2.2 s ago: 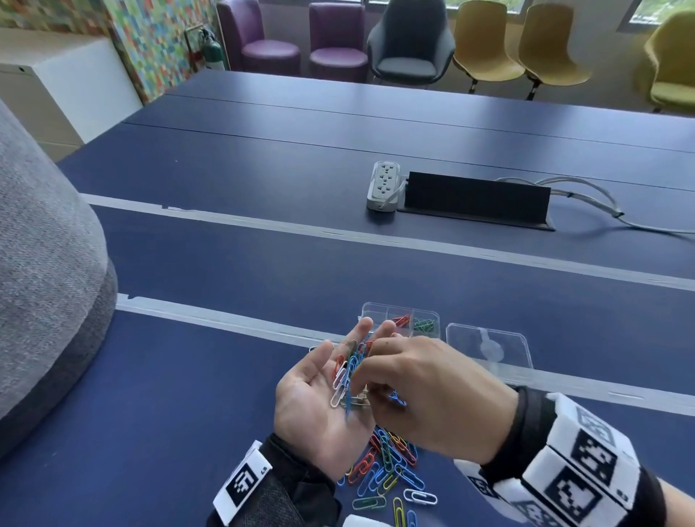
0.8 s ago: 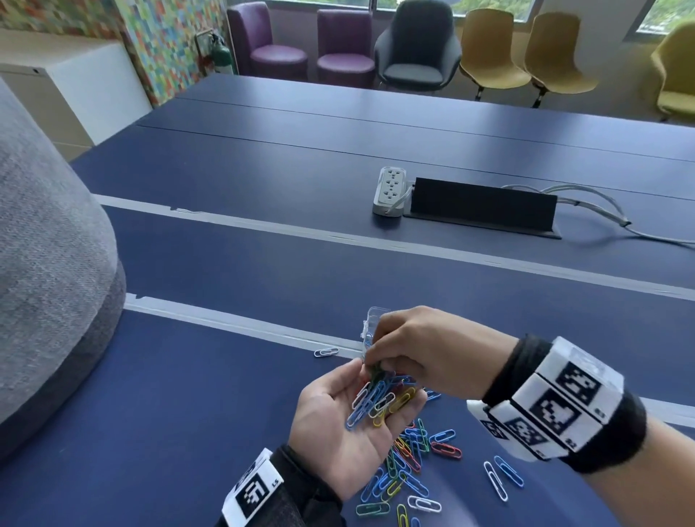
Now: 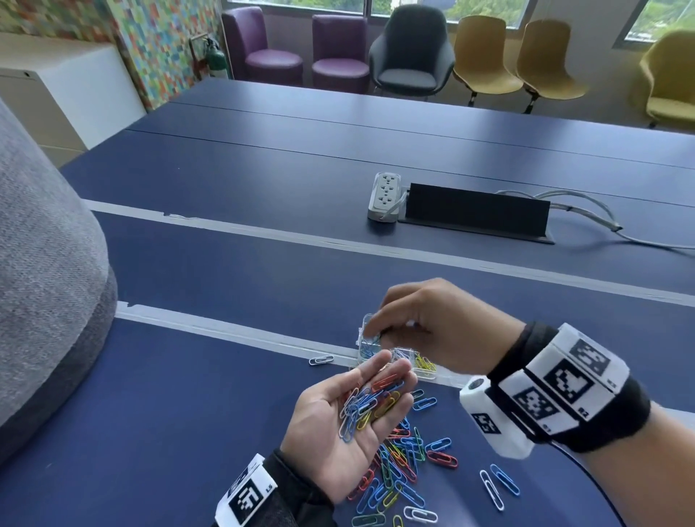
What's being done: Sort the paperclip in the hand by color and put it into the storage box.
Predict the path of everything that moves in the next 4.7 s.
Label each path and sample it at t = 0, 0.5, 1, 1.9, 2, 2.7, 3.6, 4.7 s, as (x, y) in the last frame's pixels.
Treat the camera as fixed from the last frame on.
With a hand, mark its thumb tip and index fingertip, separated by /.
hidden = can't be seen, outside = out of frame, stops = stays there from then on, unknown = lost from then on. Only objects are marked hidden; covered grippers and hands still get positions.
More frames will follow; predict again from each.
small bunch of mixed-color paperclips: (367, 405) (361, 405) (364, 404) (352, 396) (349, 395) (376, 419) (367, 418) (359, 404)
green paperclip: (401, 354) (421, 333) (423, 339) hidden hidden hidden hidden hidden
red paperclip: hidden hidden hidden (335, 383) (336, 385) (364, 396) (380, 318) hidden
yellow paperclip: hidden hidden hidden hidden hidden (399, 425) (385, 420) (380, 403)
left hand: (369, 371)/(405, 360) (358, 372)/(391, 356) (358, 368)/(397, 356) (335, 357)/(379, 340) (338, 356)/(379, 339) (341, 354)/(410, 369) (357, 376)/(403, 361) (344, 364)/(392, 350)
right hand: (380, 340)/(363, 340) (427, 324)/(414, 326) (436, 317)/(409, 323) (383, 390)/(361, 382) (379, 396)/(361, 388) (383, 384)/(372, 390) (382, 323)/(375, 318) (377, 358)/(363, 364)

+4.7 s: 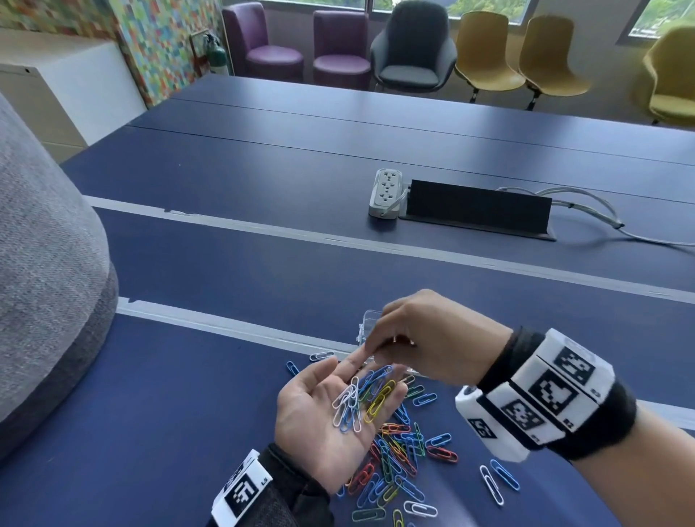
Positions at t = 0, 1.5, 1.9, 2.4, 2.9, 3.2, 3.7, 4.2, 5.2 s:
yellow paperclip: (380, 399) (427, 489) (427, 489) (427, 489) (427, 489) (424, 490) (457, 451) (430, 348) hidden
right hand: (378, 354)/(364, 360) (397, 371)/(365, 371) (394, 372)/(386, 379) (398, 374)/(379, 371) (430, 490)/(402, 459) (420, 485)/(399, 454) (438, 461)/(437, 453) (438, 341)/(423, 341) (394, 384)/(384, 387)

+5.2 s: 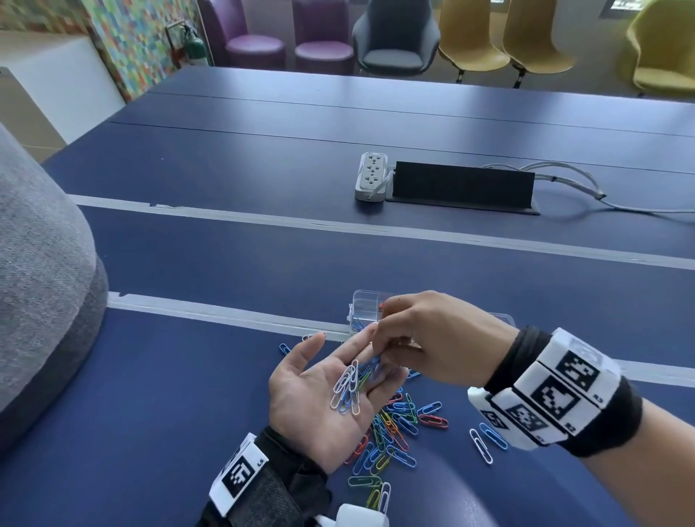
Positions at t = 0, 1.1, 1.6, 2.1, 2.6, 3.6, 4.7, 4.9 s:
small bunch of mixed-color paperclips: (352, 386) (354, 390) (346, 388) (335, 389) (333, 395) (340, 380) (343, 417) (345, 413)
few blue paperclips: (372, 364) hidden (369, 344) (365, 340) (379, 306) hidden (361, 324) (361, 324)
long white paperclip: hidden (342, 388) (338, 387) (331, 386) (326, 395) (333, 379) (335, 411) (338, 403)
green paperclip: hidden (371, 387) (365, 387) (357, 391) (348, 396) (356, 376) hidden hidden
left hand: (329, 334)/(390, 329) (323, 335)/(380, 334) (325, 335)/(381, 336) (354, 347)/(377, 332) (355, 355)/(367, 338) (302, 324)/(371, 324) (304, 335)/(377, 349) (313, 334)/(380, 351)
right hand: (383, 355)/(373, 360) (378, 370)/(367, 375) (373, 341)/(365, 349) (360, 344)/(361, 346) (376, 301)/(368, 312) (360, 349)/(338, 351) (339, 412)/(340, 408) (341, 405)/(345, 394)

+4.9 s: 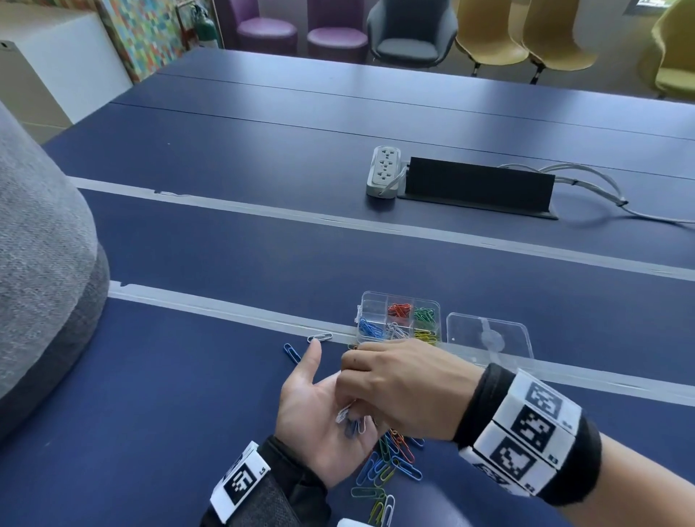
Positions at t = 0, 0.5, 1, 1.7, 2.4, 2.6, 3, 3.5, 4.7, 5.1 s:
small bunch of mixed-color paperclips: (351, 422) (345, 396) (344, 392) (346, 404) (345, 394) (350, 393) (352, 393) (346, 402) hidden hidden
long white paperclip: (344, 412) (402, 326) hidden hidden hidden hidden hidden hidden hidden hidden
green paperclip: hidden (358, 386) (356, 381) (393, 343) (424, 311) (423, 317) hidden hidden hidden hidden
light blue paperclip: hidden (338, 401) (337, 397) (341, 406) (340, 395) (345, 392) (348, 395) (345, 402) hidden (377, 298)
left hand: (320, 336)/(389, 358) (318, 327)/(375, 329) (309, 324)/(365, 318) (313, 331)/(375, 332) (321, 324)/(372, 322) (321, 324)/(374, 319) (317, 321)/(372, 315) (346, 340)/(386, 337) (326, 324)/(370, 326) (344, 348)/(364, 339)
right hand: (347, 414)/(352, 402) (412, 311)/(415, 321) (386, 328)/(378, 330) (364, 399)/(356, 405) (427, 300)/(419, 303) (418, 299)/(409, 299) (368, 395)/(353, 393) (368, 374)/(360, 378) (363, 324)/(356, 329) (384, 290)/(379, 292)

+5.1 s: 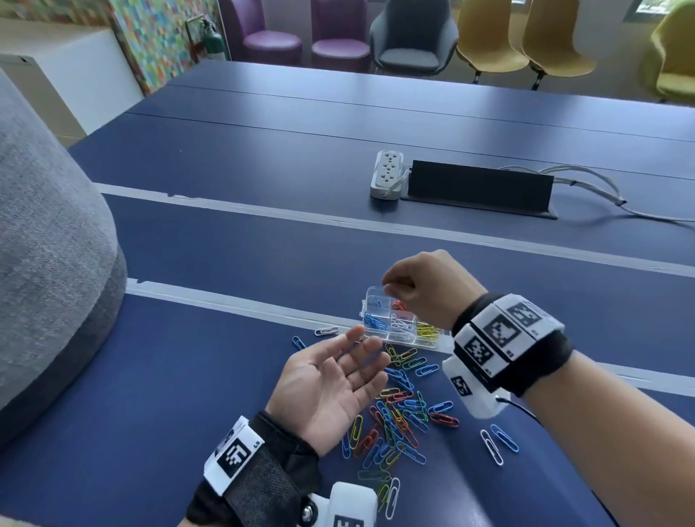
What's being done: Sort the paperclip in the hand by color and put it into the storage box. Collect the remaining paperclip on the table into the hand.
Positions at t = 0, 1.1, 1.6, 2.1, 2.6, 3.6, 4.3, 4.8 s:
large pile of mixed-color paperclips: (396, 418) (396, 418) (395, 425) (386, 415) (386, 408) (381, 398) (387, 357) (381, 370)
left hand: (350, 336)/(369, 329) (349, 398)/(356, 347) outside/(389, 387) (350, 443)/(342, 327) (381, 461)/(367, 352) (373, 409)/(371, 365) (390, 379)/(404, 362) (384, 346)/(405, 346)
right hand: (388, 283)/(383, 286) (427, 418)/(414, 355) (409, 489)/(404, 366) (402, 482)/(399, 366) (393, 452)/(390, 351) (371, 439)/(371, 375) (394, 360)/(390, 365) (371, 354)/(351, 357)

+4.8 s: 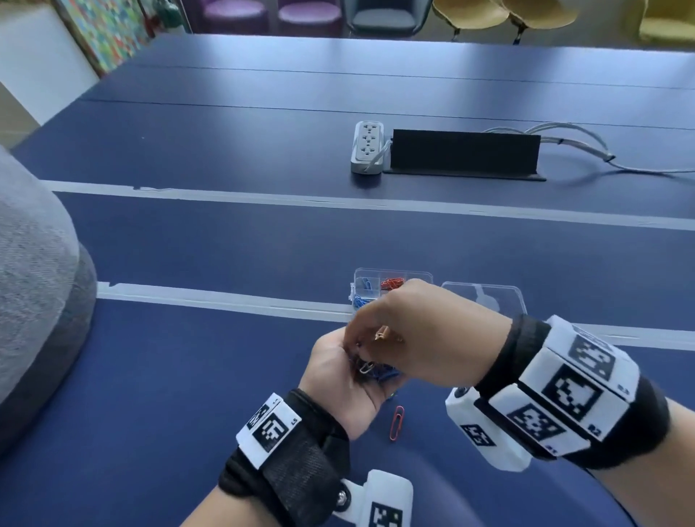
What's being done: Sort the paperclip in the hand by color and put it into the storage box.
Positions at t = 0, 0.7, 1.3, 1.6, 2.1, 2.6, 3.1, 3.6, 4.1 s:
large pile of mixed-color paperclips: (372, 360) (360, 352) (360, 352) (362, 345) (359, 349) (365, 349) (360, 349) (349, 347) (341, 344)
blue paperclip: hidden hidden hidden hidden (371, 364) (389, 329) (379, 304) (371, 285) (365, 270)
left hand: (376, 330)/(397, 330) (347, 325)/(384, 313) (353, 327)/(390, 313) (349, 321)/(385, 302) (347, 323)/(385, 307) (353, 321)/(392, 307) (351, 320)/(388, 306) (341, 319)/(375, 302) (330, 320)/(364, 302)
right hand: (362, 342)/(341, 347) (389, 390)/(376, 368) (380, 373)/(373, 383) (406, 303)/(391, 305) (383, 367)/(377, 365) (397, 334)/(402, 336) (378, 332)/(377, 337) (362, 345)/(357, 341) (373, 259)/(366, 261)

